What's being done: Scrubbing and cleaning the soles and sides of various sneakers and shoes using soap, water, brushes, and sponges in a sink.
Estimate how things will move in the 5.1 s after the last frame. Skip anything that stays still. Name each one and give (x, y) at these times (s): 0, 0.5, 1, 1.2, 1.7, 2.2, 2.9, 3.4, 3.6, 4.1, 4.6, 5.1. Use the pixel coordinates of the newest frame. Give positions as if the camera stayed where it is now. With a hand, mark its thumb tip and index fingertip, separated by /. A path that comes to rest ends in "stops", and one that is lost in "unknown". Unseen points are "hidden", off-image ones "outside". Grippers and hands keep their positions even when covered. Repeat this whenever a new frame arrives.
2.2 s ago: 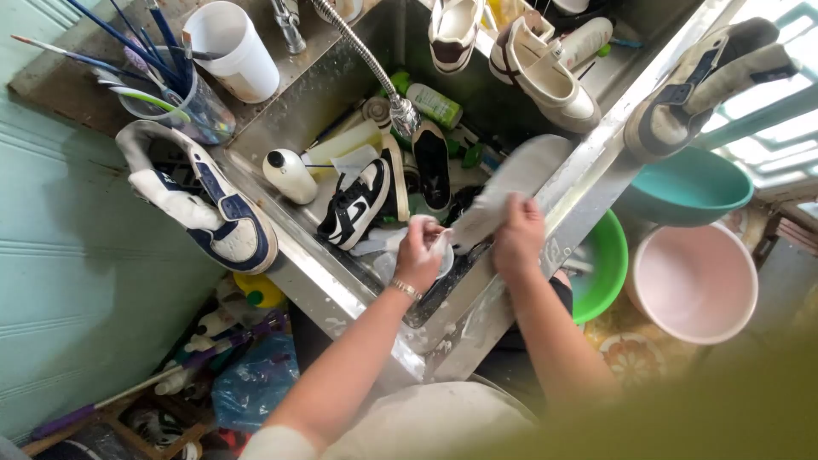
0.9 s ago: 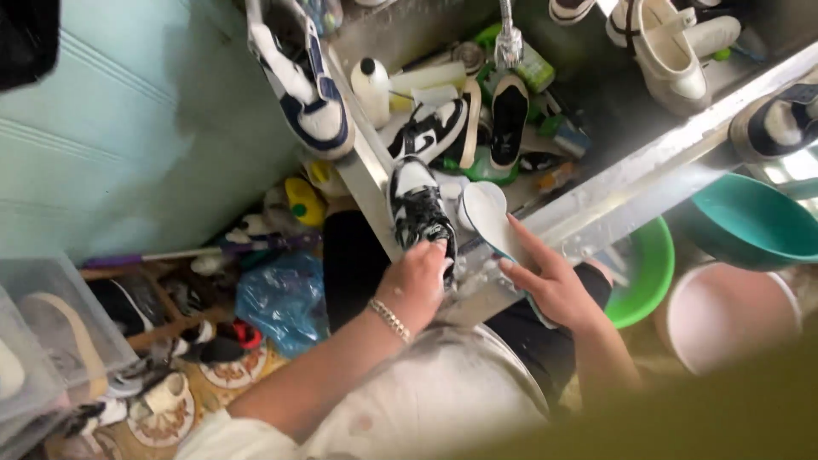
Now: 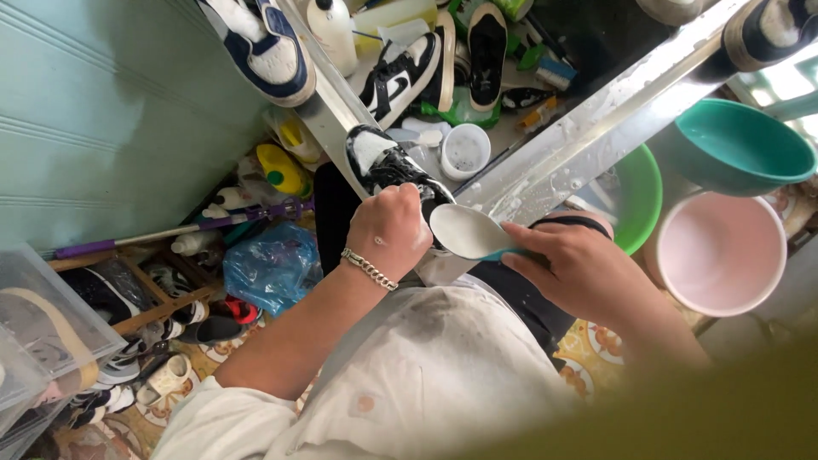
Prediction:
black and white sneaker: (394, 172) (394, 176) (386, 181) (378, 182) (382, 180) (401, 176) (458, 137) (472, 54) (482, 55) (475, 76) (493, 55) (500, 42)
white insole with teal underside: (476, 234) (448, 200) (431, 204) hidden hidden hidden hidden hidden hidden hidden hidden hidden
left hand: (405, 212)/(406, 217) (420, 216)/(416, 219) (414, 212)/(403, 214) (406, 210)/(397, 213) (414, 201)/(407, 198) (411, 209)/(403, 206) (459, 152)/(456, 145) outside outside (471, 27)/(451, 48) (474, 55)/(460, 30) (512, 10)/(499, 27)
right hand: (508, 257)/(500, 229) (450, 238)/(455, 209) (439, 245)/(450, 249) (416, 227)/(433, 238) (419, 216)/(433, 218) (452, 224)/(449, 230) (454, 101)/(452, 94) (472, 21)/(482, 24) (482, 21)/(490, 25) (478, 35)/(485, 33) outside/(513, 21) outside/(518, 27)

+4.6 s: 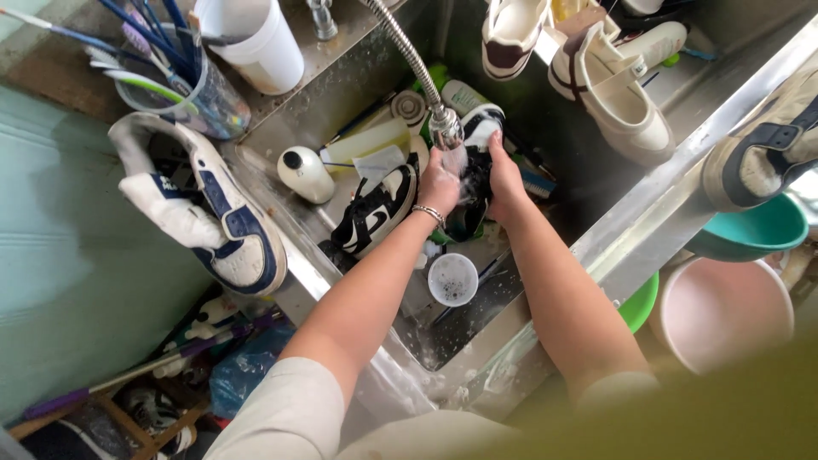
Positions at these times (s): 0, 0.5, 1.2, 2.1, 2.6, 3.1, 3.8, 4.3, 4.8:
black and white sneaker: (472, 176) (477, 172) (448, 204) (453, 184) (459, 168) (477, 154) (479, 160) (478, 158) (484, 162)
left hand: (452, 172)/(436, 146) (485, 142)/(474, 151) (435, 199)/(415, 196) (459, 234)/(412, 187) (412, 173)/(397, 179) (408, 170)/(418, 176) (430, 170)/(438, 161) (427, 175)/(437, 159) (435, 176)/(448, 160)
right hand: (491, 124)/(488, 146) (509, 124)/(494, 155) (458, 156)/(448, 170) (470, 132)/(462, 150) (506, 119)/(485, 122) (537, 111)/(511, 114) (524, 125)/(512, 130) (524, 124)/(510, 124) (530, 121)/(521, 117)

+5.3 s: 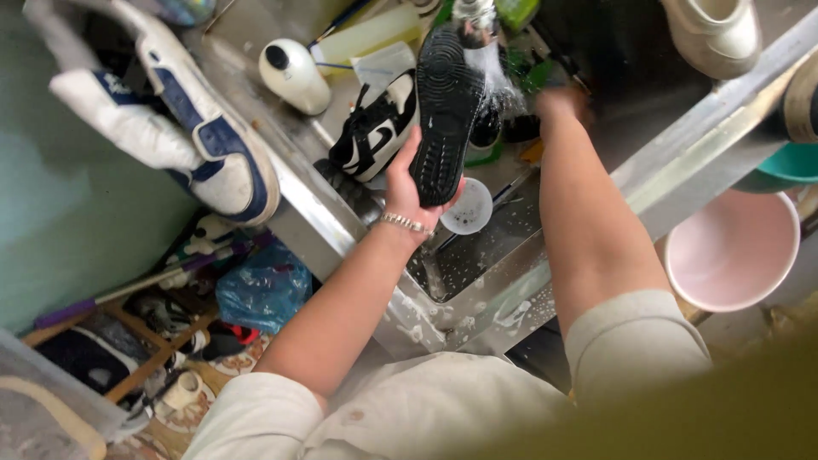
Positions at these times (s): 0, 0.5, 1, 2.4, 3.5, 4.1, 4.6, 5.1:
black and white sneaker: (446, 115) (404, 103) (405, 106) (403, 100) (423, 116) (422, 109) (420, 97) (397, 88)
orange scrub brush: (533, 151) (531, 134) (472, 216) (412, 173) (416, 193) (416, 191) (411, 188) (443, 134)
left hand: (418, 127)/(448, 143) (378, 144)/(397, 128) (374, 125)/(413, 112) (385, 120)/(386, 129) (400, 122)/(422, 131) (398, 126)/(398, 156) (392, 118)/(407, 114) (400, 115)/(398, 116)
right hand: (553, 115)/(551, 122) (535, 152)/(551, 128) (484, 234)/(495, 220) (402, 186)/(408, 161) (418, 206)/(414, 195) (415, 204)/(404, 189) (414, 200)/(402, 180) (430, 149)/(443, 139)

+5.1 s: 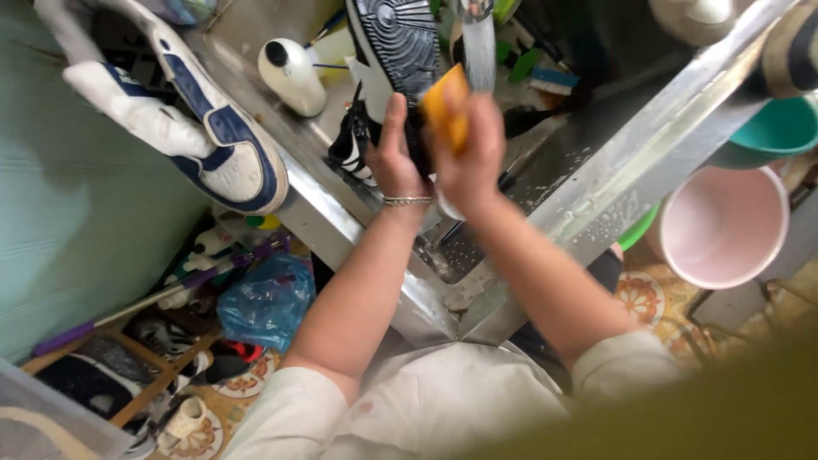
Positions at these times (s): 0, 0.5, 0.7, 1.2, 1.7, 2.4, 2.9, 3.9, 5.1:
black and white sneaker: (399, 66) (399, 73) (407, 68) (447, 37) (485, 28) (463, 108) (454, 124) (456, 101) (436, 129)
orange scrub brush: (447, 105) (442, 121) (429, 159) (554, 83) (525, 97) stops
left hand: (404, 91)/(400, 96) (407, 99)/(413, 105) (398, 99)/(396, 103) (427, 34)/(447, 52) (456, 35)/(469, 40) (434, 142)/(470, 144) (425, 155)/(459, 145) (429, 149)/(447, 133) (388, 89)/(411, 61)
right hand: (435, 122)/(448, 110) (427, 133)/(434, 109) (412, 176)/(417, 152) (540, 93)/(562, 81) (542, 37)/(533, 39) (494, 124)/(484, 105) (492, 136)/(493, 107) (499, 144)/(495, 99) (528, 95)/(552, 71)

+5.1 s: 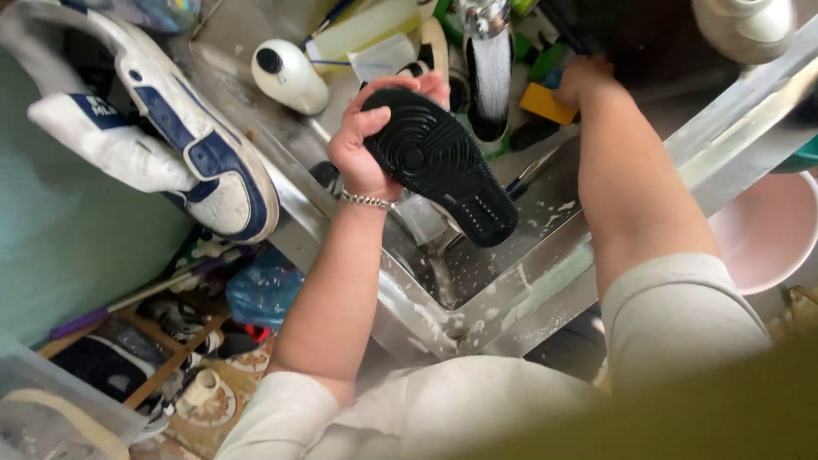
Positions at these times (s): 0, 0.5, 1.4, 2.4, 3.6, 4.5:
black and white sneaker: (437, 164) (431, 163) (405, 309) (422, 369) (412, 353) (404, 341)
blue scrub brush with white bristles: (562, 74) (532, 121) (548, 249) (511, 291) (485, 303) (476, 309)
left hand: (385, 118)/(412, 87) (377, 113)/(408, 85) (358, 288)/(339, 264) (379, 385)/(344, 380) (380, 374)/(343, 371) (367, 355)/(332, 350)
right hand: (549, 92)/(578, 65) (537, 123)/(552, 102) (542, 273)/(542, 233) (501, 306)/(509, 294) (495, 325)/(484, 312) (478, 336)/(470, 321)

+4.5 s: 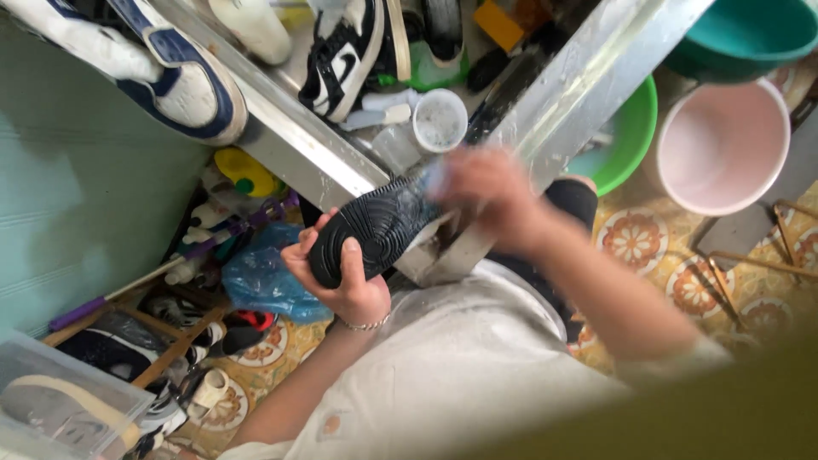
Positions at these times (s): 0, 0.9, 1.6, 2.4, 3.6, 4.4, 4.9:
black and white sneaker: (381, 227) (376, 1) outside (376, 12) outside outside outside
left hand: (347, 241)/(313, 243) outside outside outside (401, 30)/outside (412, 35)/(409, 14) (432, 34)/(432, 22)
right hand: (448, 206)/(438, 195) outside outside (409, 24)/outside outside outside outside

